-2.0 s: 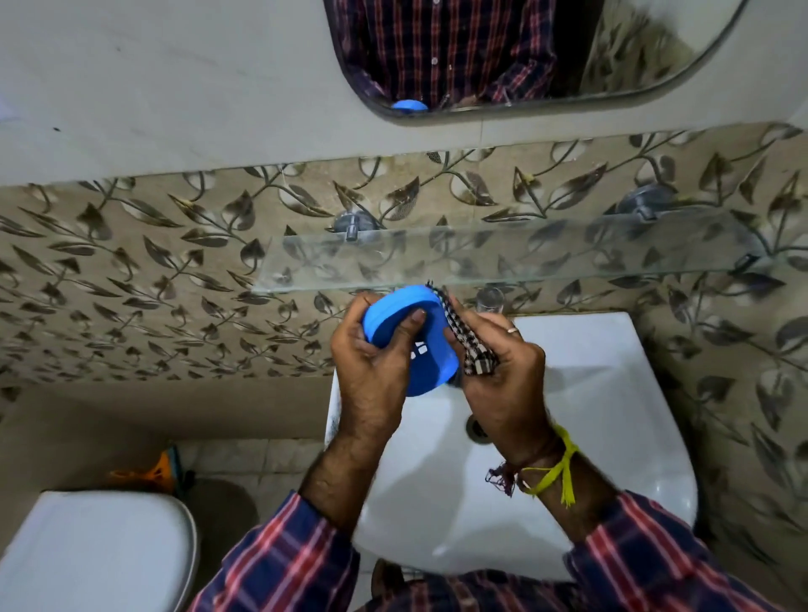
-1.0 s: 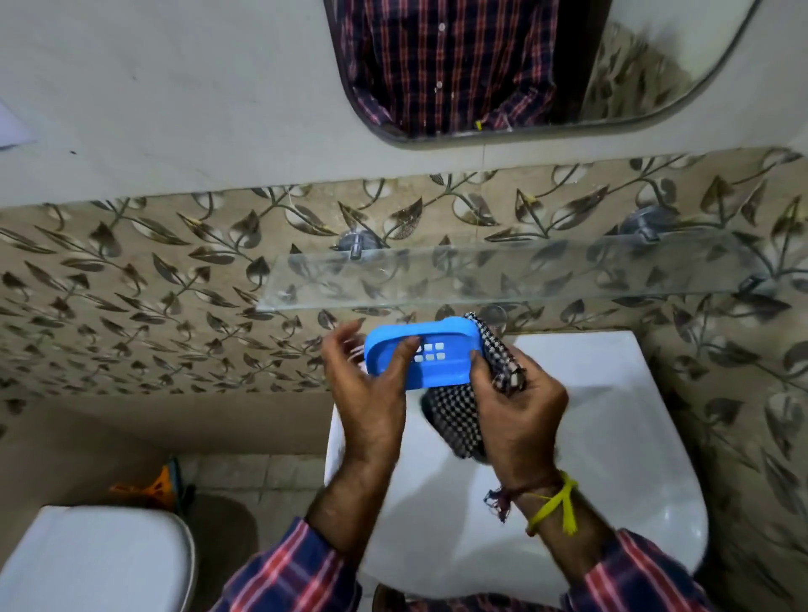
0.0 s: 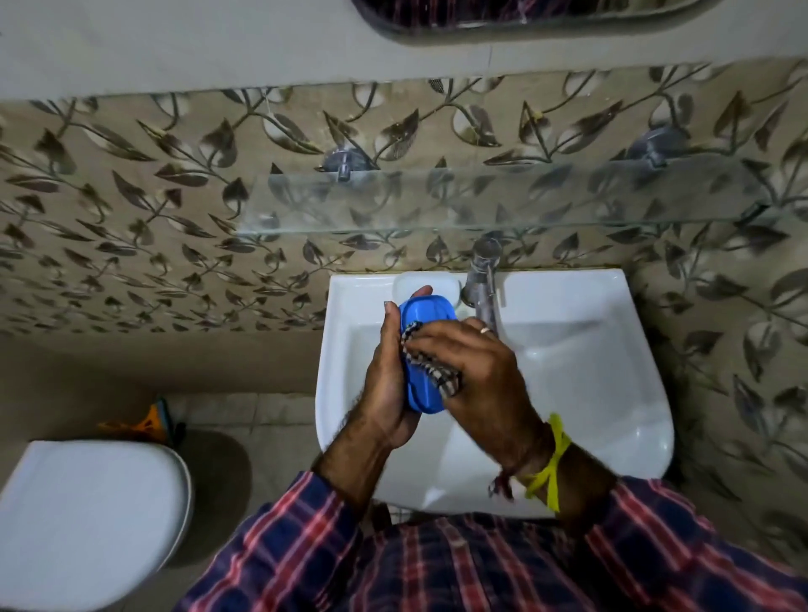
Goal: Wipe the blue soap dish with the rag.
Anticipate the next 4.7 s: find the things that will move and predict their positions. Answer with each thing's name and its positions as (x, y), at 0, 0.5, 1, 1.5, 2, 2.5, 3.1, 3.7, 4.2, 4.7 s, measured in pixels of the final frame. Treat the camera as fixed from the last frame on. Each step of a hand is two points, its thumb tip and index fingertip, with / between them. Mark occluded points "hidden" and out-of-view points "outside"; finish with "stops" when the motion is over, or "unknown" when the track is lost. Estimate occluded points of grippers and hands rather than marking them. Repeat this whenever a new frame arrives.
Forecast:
blue soap dish: (425, 350) (413, 327) (416, 326) (427, 343) (427, 352) (401, 322) (410, 333) (438, 378) (415, 362) (427, 358)
black and white checkered rag: (433, 366) (426, 365) (454, 379) (455, 358) (460, 332) (454, 375) (457, 399) (481, 388) (516, 381) (448, 375)
left hand: (390, 308)/(432, 300) (381, 288)/(437, 306) (371, 283)/(442, 302) (403, 293)/(447, 312) (413, 309)/(433, 304) (368, 280)/(418, 286) (386, 288)/(408, 285) (434, 321)/(451, 318) (418, 309)/(402, 329) (421, 308)/(402, 336)
right hand: (439, 356)/(416, 328) (436, 370)/(397, 339) (459, 381)/(424, 359) (464, 357)/(438, 326) (455, 329)/(441, 298) (451, 364)/(426, 332) (450, 400)/(418, 384) (469, 337)/(467, 332) (503, 345)/(507, 331) (464, 373)/(447, 353)

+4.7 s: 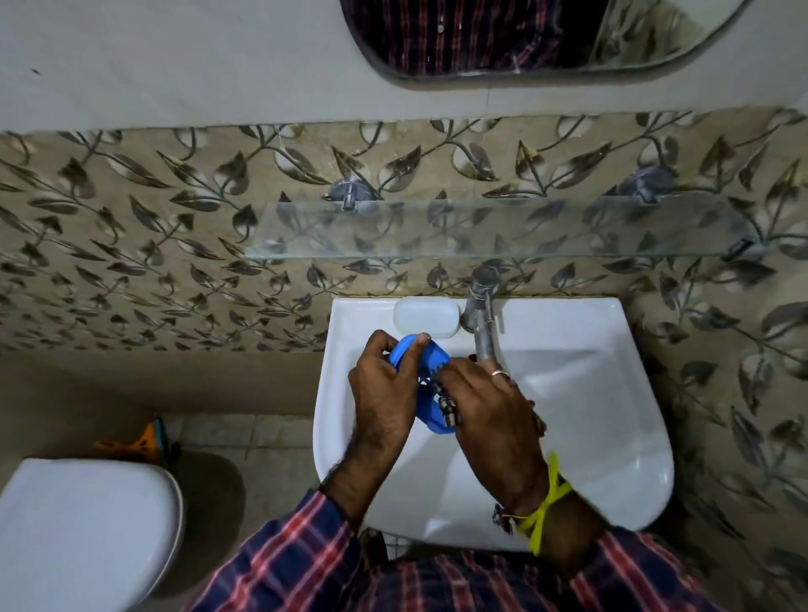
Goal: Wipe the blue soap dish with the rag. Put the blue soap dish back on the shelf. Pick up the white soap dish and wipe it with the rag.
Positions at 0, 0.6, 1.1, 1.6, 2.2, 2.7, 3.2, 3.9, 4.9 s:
blue soap dish: (425, 384) (431, 369) (395, 308) (445, 219) stops
white soap dish: (427, 315) (427, 315) (427, 315) (427, 315) (427, 315) (427, 315) (426, 315) (446, 369) (469, 392)
black and white checkered rag: (446, 401) (455, 390) (544, 408) (514, 389) (498, 385) (512, 399) (516, 400) (519, 411) (487, 406)
left hand: (420, 334)/(402, 361) (421, 313)/(417, 339) (357, 265)/(361, 290) (388, 184)/(390, 197) (401, 196)/(380, 184) (405, 333)/(399, 344) (405, 316)/(387, 326) (414, 385)/(423, 362) (457, 339)/(477, 341)
right hand: (462, 399)/(445, 379) (458, 378)/(434, 378) (551, 411)/(519, 380) (510, 373)/(502, 349) (497, 369)/(488, 345) (505, 375)/(514, 354) (512, 371)/(522, 364) (508, 380)/(515, 373) (467, 358)/(469, 348)

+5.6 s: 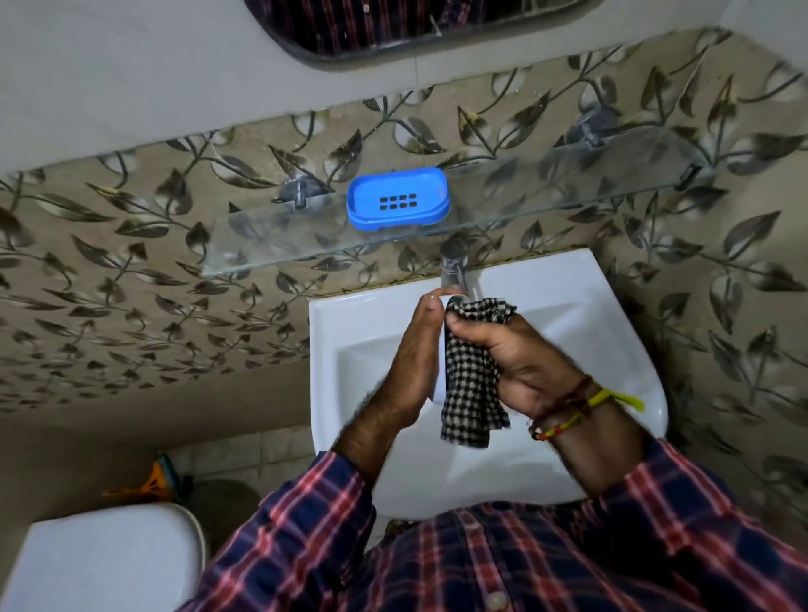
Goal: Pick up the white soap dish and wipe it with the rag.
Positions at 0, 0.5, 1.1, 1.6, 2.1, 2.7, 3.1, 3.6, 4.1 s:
white soap dish: (441, 350) (444, 345) (424, 335) (431, 345) (422, 351) (414, 346) (402, 341) (403, 347) (411, 364)
black and white checkered rag: (473, 370) (483, 350) (473, 401) (469, 376) (471, 375) (463, 393) (445, 390) (447, 395) (461, 405)
left hand: (432, 298)/(456, 304) (430, 292)/(464, 299) (399, 281)/(421, 283) (426, 327)/(429, 301) (391, 301)/(429, 306) (387, 287)/(420, 303) (362, 280)/(392, 296) (387, 317)/(409, 309) (379, 316)/(436, 333)
right hand: (440, 326)/(430, 318) (447, 307)/(442, 298) (417, 390)/(422, 370) (437, 332)/(421, 322) (420, 345)/(421, 328) (411, 371)/(412, 364) (400, 384)/(406, 364) (418, 345)/(402, 337) (416, 374)/(418, 358)

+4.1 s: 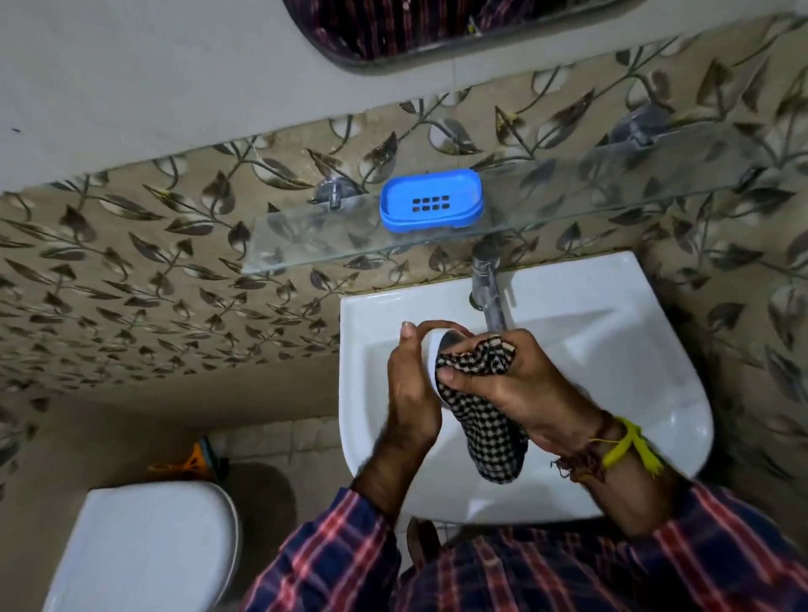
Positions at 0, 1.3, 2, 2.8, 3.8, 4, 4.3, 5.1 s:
white soap dish: (437, 366) (445, 366) (442, 386) (437, 367) (440, 358) (431, 358) (447, 352) (429, 355)
black and white checkered rag: (486, 410) (496, 373) (458, 392) (458, 422) (442, 337) (457, 389) (457, 391) (513, 386)
left hand: (406, 317)/(463, 336) (400, 319)/(455, 320) (404, 342)/(464, 344) (387, 322)/(452, 334) (397, 314)/(463, 310) (384, 311)/(447, 315) (403, 307)/(448, 320) (424, 321)/(412, 309)
right hand: (441, 377)/(444, 361) (460, 328)/(454, 313) (450, 381)/(426, 350) (471, 419)/(432, 416) (438, 337)/(432, 324) (434, 386)/(408, 369) (454, 384)/(462, 379) (481, 346)/(476, 334)

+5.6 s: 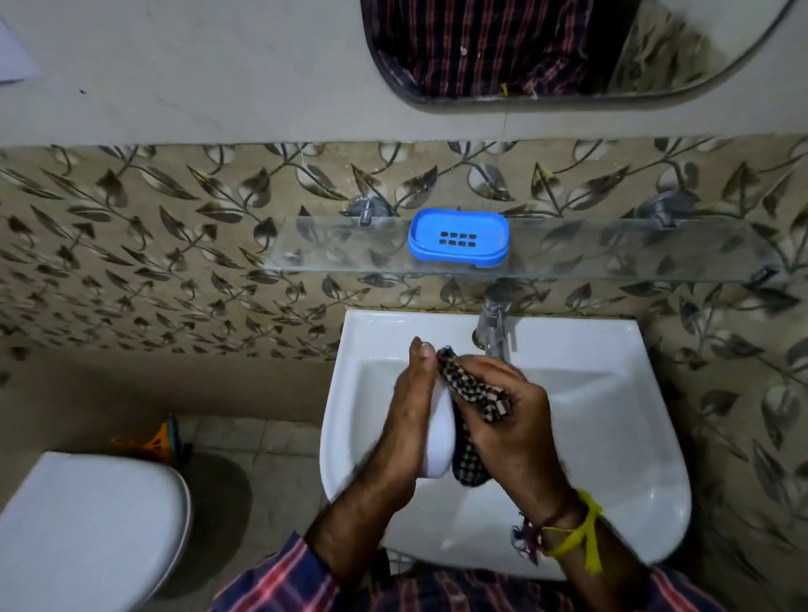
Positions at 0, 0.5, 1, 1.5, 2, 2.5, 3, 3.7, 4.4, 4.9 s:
white soap dish: (441, 421) (418, 424) (419, 426) (403, 392) (404, 384) (454, 412) (408, 377) (427, 378) (425, 372) (430, 363)
black and white checkered rag: (471, 404) (433, 397) (429, 387) (423, 405) (436, 438) (469, 380) (437, 385) (447, 367) (467, 364) (481, 361)
left hand: (435, 346)/(456, 347) (404, 360)/(419, 339) (406, 376)/(416, 373) (385, 354)/(400, 352) (379, 362)/(394, 363) (451, 377)/(444, 363) (394, 370)/(399, 367) (426, 368)/(425, 366) (416, 362)/(410, 347) (407, 367)/(413, 355)
right hand: (453, 386)/(446, 360) (443, 407)/(414, 362) (434, 392)/(412, 373) (436, 413)/(401, 377) (421, 424)/(422, 388) (459, 371)/(453, 347) (444, 371)/(439, 339) (453, 346)/(446, 324) (475, 349)/(462, 329) (474, 348)/(468, 317)

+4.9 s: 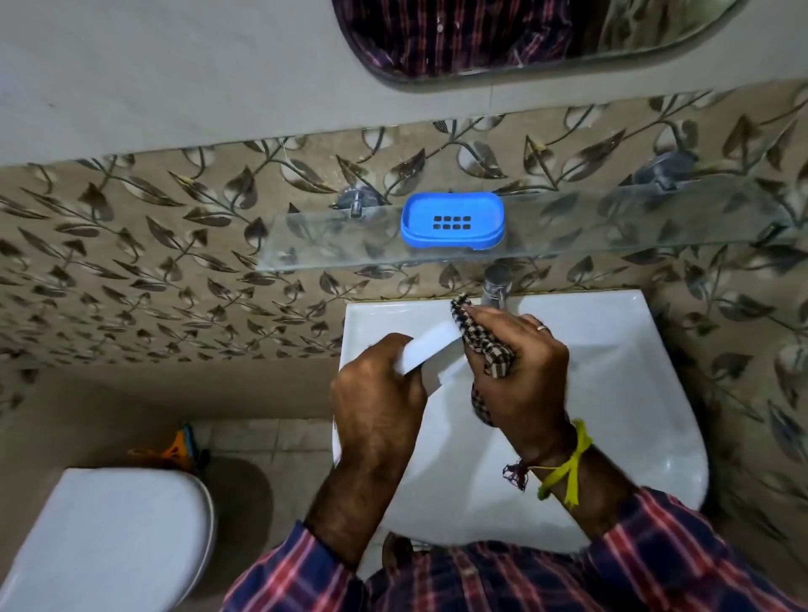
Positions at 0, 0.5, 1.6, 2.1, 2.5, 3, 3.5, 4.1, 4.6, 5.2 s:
white soap dish: (433, 353) (428, 350) (395, 332) (447, 371) (430, 368) (427, 371) (415, 359) (431, 388) (431, 384) (423, 364)
black and white checkered rag: (485, 347) (471, 332) (442, 407) (464, 336) (437, 365) (454, 398) (437, 427) (439, 371) (466, 365) (473, 390)
left hand: (410, 360)/(415, 347) (434, 333)/(411, 329) (373, 291)/(385, 299) (411, 331)/(460, 330) (399, 321)/(433, 306) (387, 325)/(434, 310) (381, 316)/(438, 321) (414, 343)/(457, 330) (421, 338)/(454, 333) (397, 320)/(450, 331)
right hand: (476, 335)/(467, 304) (468, 324)/(455, 291) (449, 379)/(433, 356) (467, 344)/(441, 305) (446, 357)/(424, 332) (462, 391)/(432, 363) (440, 407)/(421, 384) (451, 368)/(432, 335) (469, 367)/(449, 338) (483, 395)/(456, 355)

